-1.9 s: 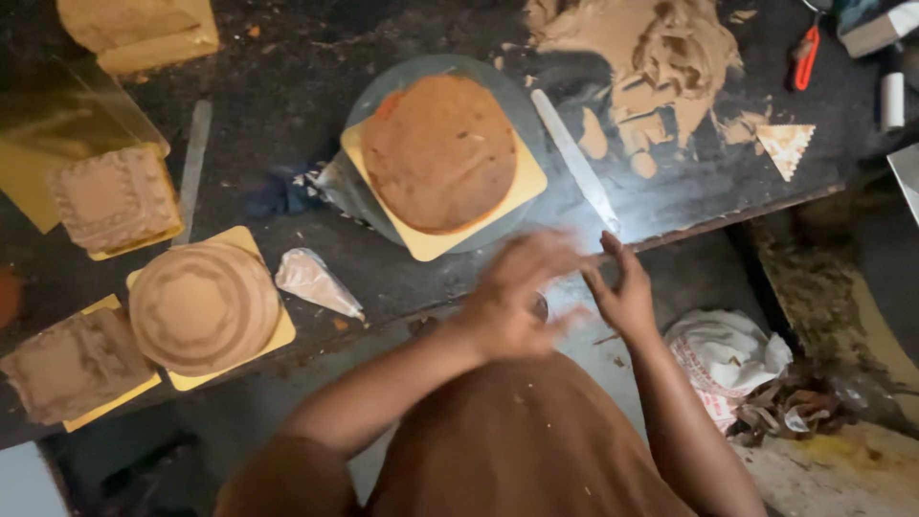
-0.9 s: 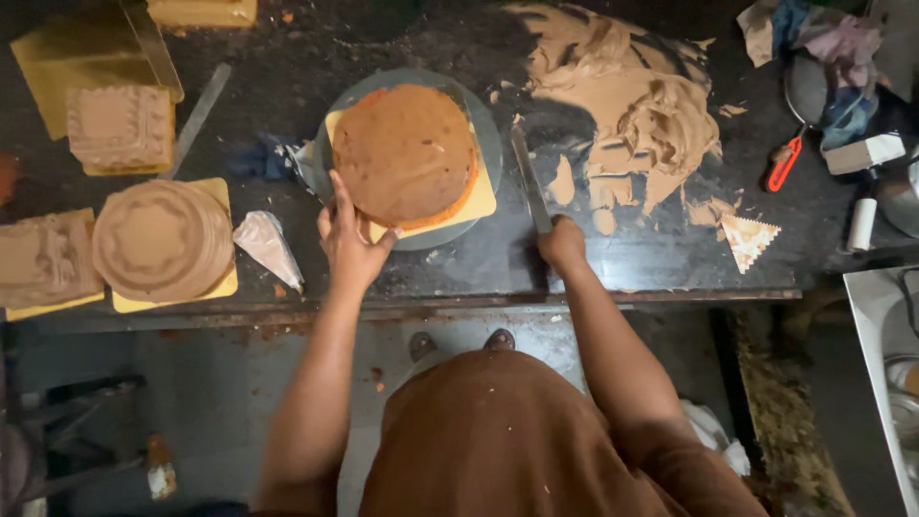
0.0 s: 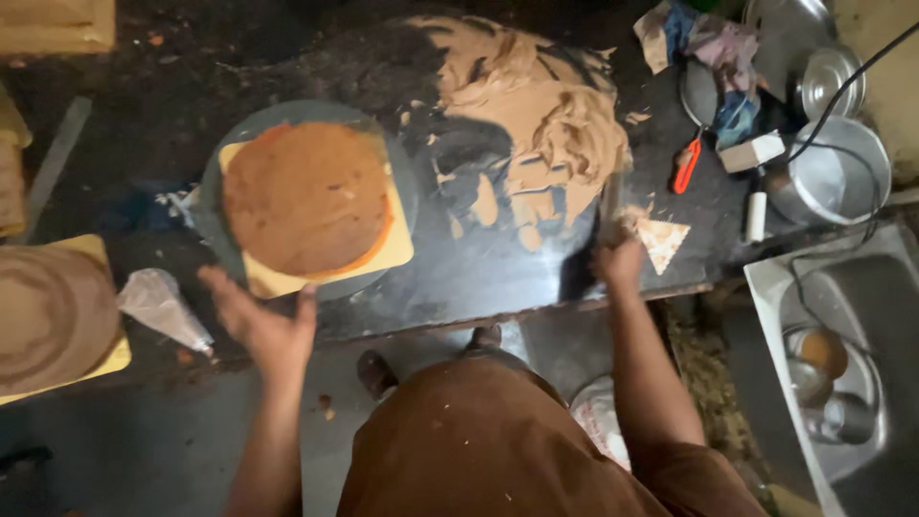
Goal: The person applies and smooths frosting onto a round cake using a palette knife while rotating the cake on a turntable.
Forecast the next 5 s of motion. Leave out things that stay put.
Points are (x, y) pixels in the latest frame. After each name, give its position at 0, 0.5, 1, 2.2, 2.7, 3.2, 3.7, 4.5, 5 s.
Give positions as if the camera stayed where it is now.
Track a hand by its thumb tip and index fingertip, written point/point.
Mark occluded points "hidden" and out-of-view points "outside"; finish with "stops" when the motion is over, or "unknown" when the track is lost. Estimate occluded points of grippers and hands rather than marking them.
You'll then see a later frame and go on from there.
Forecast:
round cake on gold board: (307, 200) (307, 197) (299, 194) stops
long metal palette knife: (612, 213) (590, 197) (602, 186) (549, 200) (559, 195) (495, 223) (533, 241) (551, 187) (583, 257)
left hand: (321, 290)/(222, 270) (400, 278)/(405, 262) (360, 289)/(371, 292) (338, 305)/(345, 305) (331, 294)/(342, 299) (337, 293)/(350, 298) stops
right hand: (602, 245)/(617, 216) (593, 199)/(588, 176) (593, 226)/(584, 206) (557, 230)/(553, 228) (546, 215)/(546, 218) (520, 243)/(530, 244) (560, 245)/(561, 238) (549, 221)/(555, 212) (588, 297)/(595, 263)

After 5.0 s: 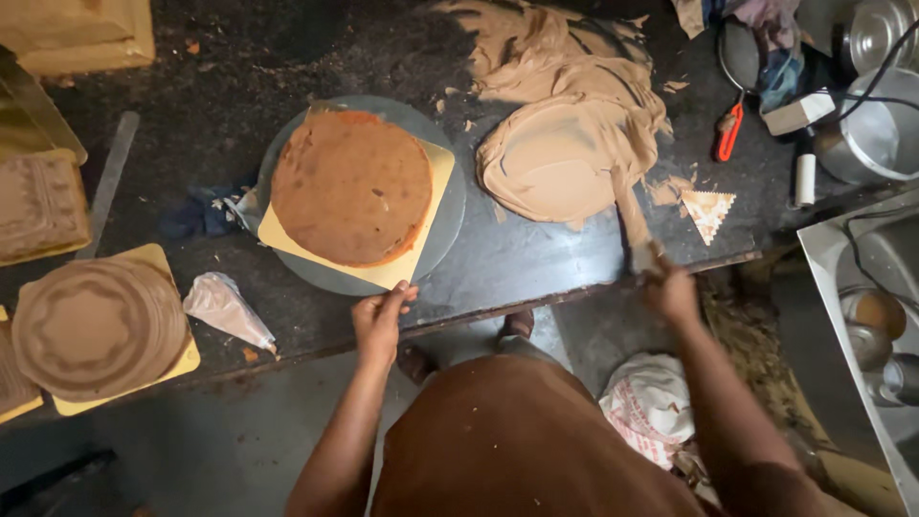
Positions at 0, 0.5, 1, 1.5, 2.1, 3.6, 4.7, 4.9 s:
long metal palette knife: (636, 237) (543, 261) (610, 186) (524, 244) (618, 216) (623, 252) (608, 251) (609, 229)
right hand: (639, 277)/(645, 243) (571, 281)/(559, 259) (621, 218)/(621, 189) (551, 266)/(539, 237) (663, 253)/(644, 224) (644, 301)/(642, 274) (652, 303)/(643, 271) (634, 296)/(634, 261)

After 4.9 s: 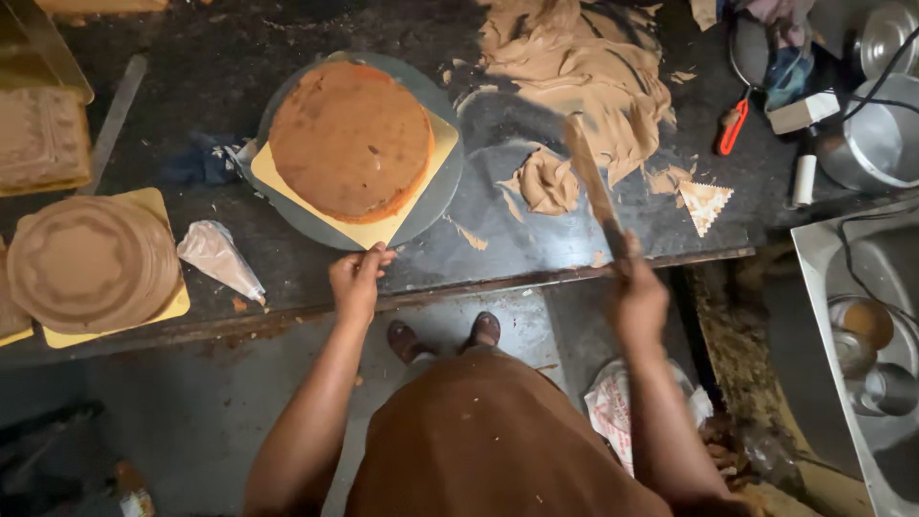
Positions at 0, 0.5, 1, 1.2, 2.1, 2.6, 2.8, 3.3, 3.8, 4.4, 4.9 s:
long metal palette knife: (602, 201) (568, 214) (561, 218) (547, 232) (404, 154) (472, 90) (597, 113) (541, 178) (557, 112) (462, 161) (433, 154)
left hand: (379, 247)/(388, 254) (386, 241)/(396, 248) (386, 244)/(396, 248) (383, 244)/(395, 249) (377, 245)/(387, 251) (446, 277)/(451, 241) (456, 251)/(452, 256) (462, 272)/(452, 280) (518, 354)/(519, 274) (343, 346)/(354, 244) (203, 189)/(258, 178)
right hand: (621, 269)/(623, 233) (594, 256)/(595, 221) (568, 251)/(575, 220) (563, 267)/(561, 234) (451, 190)/(428, 166) (448, 208)/(443, 200) (545, 186)/(549, 186) (638, 164)/(638, 152) (538, 166)/(537, 139) (479, 188)/(482, 176) (434, 174)/(438, 167)

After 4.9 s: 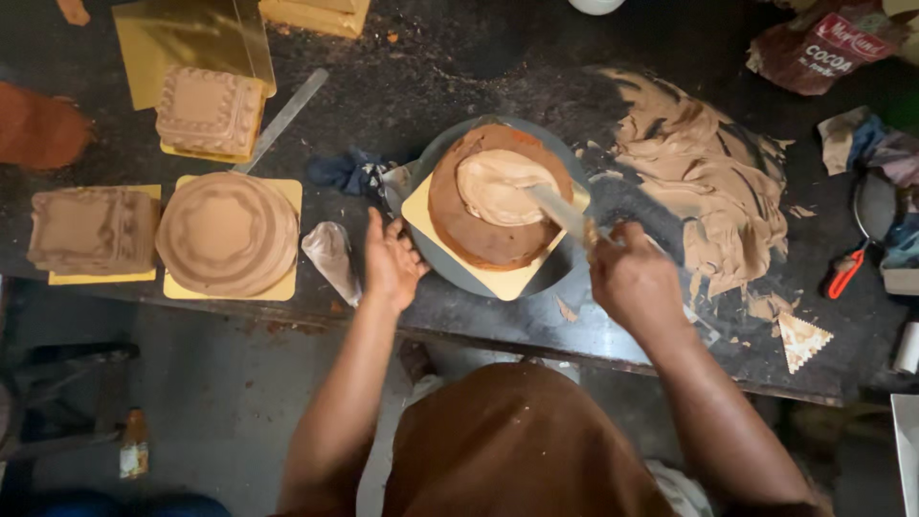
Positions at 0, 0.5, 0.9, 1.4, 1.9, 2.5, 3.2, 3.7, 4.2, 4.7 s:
long metal palette knife: (592, 237) (592, 238) (595, 256) (567, 259) (587, 223) (595, 222) (593, 229) (565, 265) (574, 243) (580, 254)
left hand: (369, 207)/(404, 205) (371, 240)/(419, 231) (387, 247)/(429, 243) (399, 252)/(453, 255) (386, 257)/(443, 259) (399, 260)/(455, 259) (383, 261)/(440, 256) (394, 261)/(449, 256) (402, 263)/(456, 259) (388, 259)/(448, 256)
right hand: (588, 256)/(592, 250) (595, 266)/(593, 257) (596, 284)/(600, 270) (581, 273)/(583, 257) (592, 248)/(597, 240) (592, 250)/(600, 246) (587, 259)/(594, 251) (575, 294)/(577, 265) (580, 272)/(580, 258) (590, 281)/(594, 262)

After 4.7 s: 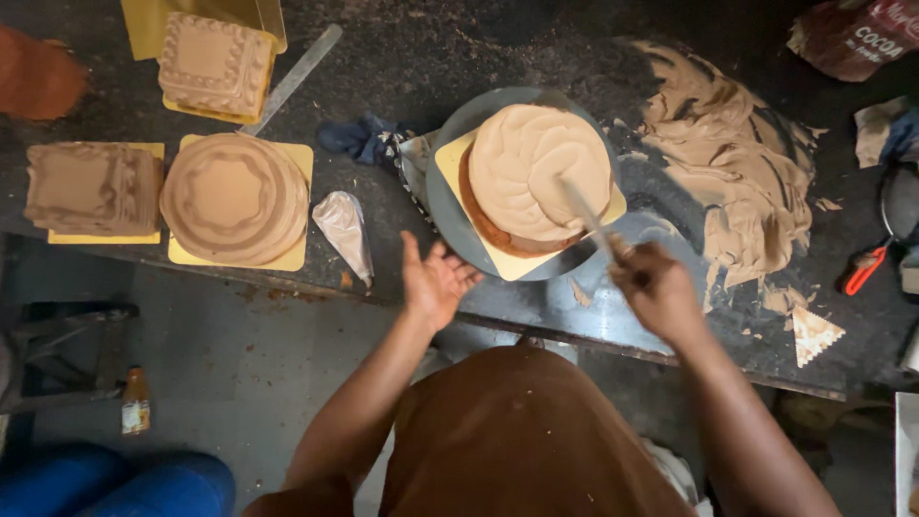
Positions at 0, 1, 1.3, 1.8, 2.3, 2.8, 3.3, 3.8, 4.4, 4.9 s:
long metal palette knife: (603, 238) (612, 203) (611, 202) (563, 246) (617, 220) (587, 244) (622, 209) (582, 224) (617, 224) (587, 233)
left hand: (402, 234)/(463, 233) (399, 231)/(458, 232) (395, 229)/(455, 228) (414, 232)/(475, 236) (409, 231)/(468, 229) (410, 230)/(469, 228) (418, 157)/(444, 155) (415, 168)/(429, 178) (450, 130)/(452, 137) (505, 317)/(506, 296)
right hand: (611, 267)/(616, 247) (611, 227)/(613, 207) (608, 231)/(614, 232) (574, 272)/(575, 251) (614, 262)/(615, 245) (599, 275)/(601, 253) (622, 246)/(628, 239) (592, 252)/(598, 236) (624, 257)/(629, 239) (600, 266)/(602, 247)

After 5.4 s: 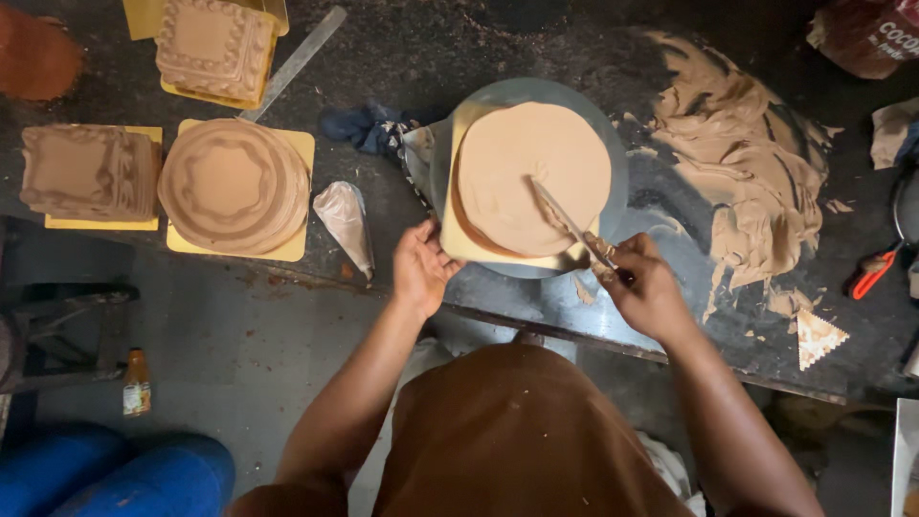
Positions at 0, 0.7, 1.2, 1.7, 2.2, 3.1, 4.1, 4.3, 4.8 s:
round cake on gold board: (533, 180) (553, 174) (550, 168) (545, 156) (541, 155) (538, 169) (535, 167) (536, 169) (528, 165)
long metal palette knife: (580, 236) (615, 211) (610, 220) (558, 231) (648, 163) (641, 189) (627, 188) (678, 183) (786, 284)
left hand: (421, 223)/(443, 217) (436, 225)/(455, 223) (470, 241)/(465, 235) (480, 253)/(476, 244) (436, 144)/(422, 113) (468, 230)/(441, 175) (493, 231)/(455, 184) (485, 235)/(454, 182) (484, 236)/(465, 184)
right hand: (597, 271)/(600, 260) (613, 250)/(619, 245) (612, 255)/(615, 235) (575, 260)/(579, 246) (643, 173)/(641, 174) (646, 189)/(652, 159) (629, 179)/(638, 155) (682, 182)/(684, 169) (771, 319)/(773, 311)

